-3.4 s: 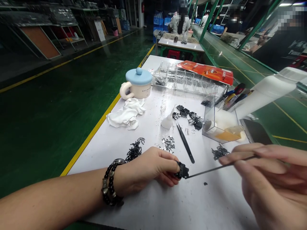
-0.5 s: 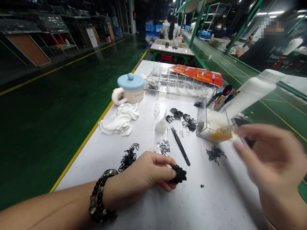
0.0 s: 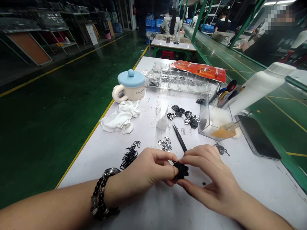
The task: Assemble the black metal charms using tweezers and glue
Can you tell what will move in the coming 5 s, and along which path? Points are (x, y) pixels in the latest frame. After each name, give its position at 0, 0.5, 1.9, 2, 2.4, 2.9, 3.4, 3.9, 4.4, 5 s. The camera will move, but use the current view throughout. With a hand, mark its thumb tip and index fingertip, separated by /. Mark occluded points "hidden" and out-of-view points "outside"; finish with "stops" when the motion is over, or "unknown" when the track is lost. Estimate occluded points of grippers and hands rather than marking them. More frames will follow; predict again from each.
black metal charm: hidden hidden hidden hidden hidden hidden hidden hidden (190, 121) (169, 152)
left hand: (179, 174)/(184, 169) (181, 174)/(183, 169) (182, 173)/(182, 168) (182, 173)/(183, 169) (181, 175)/(184, 174) (172, 176)/(184, 171) (174, 178)/(190, 165) (173, 176)/(184, 158) (174, 178)/(188, 166) (172, 167)/(179, 146)
right hand: (183, 178)/(181, 164) (183, 177)/(181, 165) (184, 178)/(183, 167) (184, 178)/(183, 167) (184, 178)/(184, 168) (187, 179)/(187, 167) (194, 178)/(192, 179) unknown

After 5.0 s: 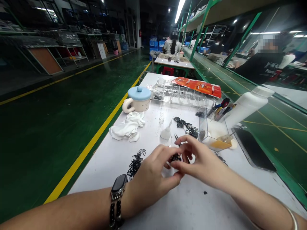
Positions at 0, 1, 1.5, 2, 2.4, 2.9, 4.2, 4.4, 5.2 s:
small white glue bottle: (166, 133) (251, 139) outside (240, 145) (234, 175) (227, 173) (227, 173) (227, 173) (165, 125)
black metal charm: (175, 158) hidden hidden (187, 177) (183, 175) (182, 175) (183, 175) (183, 175) (184, 184)
right hand: (175, 159)/(177, 144) (257, 145)/(259, 141) outside (265, 140)/(248, 144) (231, 172)/(225, 168) (222, 173)/(216, 167) (222, 173)/(218, 170) (223, 172)/(218, 170) (165, 128)/(168, 122)

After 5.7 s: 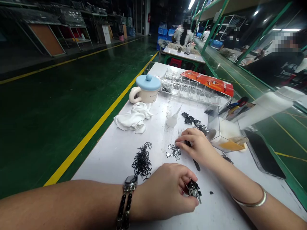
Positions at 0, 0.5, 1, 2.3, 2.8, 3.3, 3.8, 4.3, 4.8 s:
black metal charm: (194, 190) (197, 174) (200, 177) (196, 166) (197, 166) (197, 166) (197, 167) (199, 168) (200, 167)
tiny silver metal piece: hidden (193, 150) (195, 153) (200, 166) stops
left hand: (200, 207)/(198, 187) (202, 187)/(198, 165) (203, 191)/(203, 167) (202, 179)/(197, 159) (204, 180)/(197, 159) (204, 180)/(197, 160) (204, 181)/(199, 160) (201, 182)/(202, 163) (201, 182)/(204, 163)
right hand: (179, 143)/(177, 145) (198, 147)/(196, 152) (199, 158)/(198, 155) (202, 167)/(202, 166) (202, 168)/(201, 166) (202, 168)/(201, 166) (202, 170)/(201, 171) (204, 171)/(203, 172) (204, 170)/(204, 172)

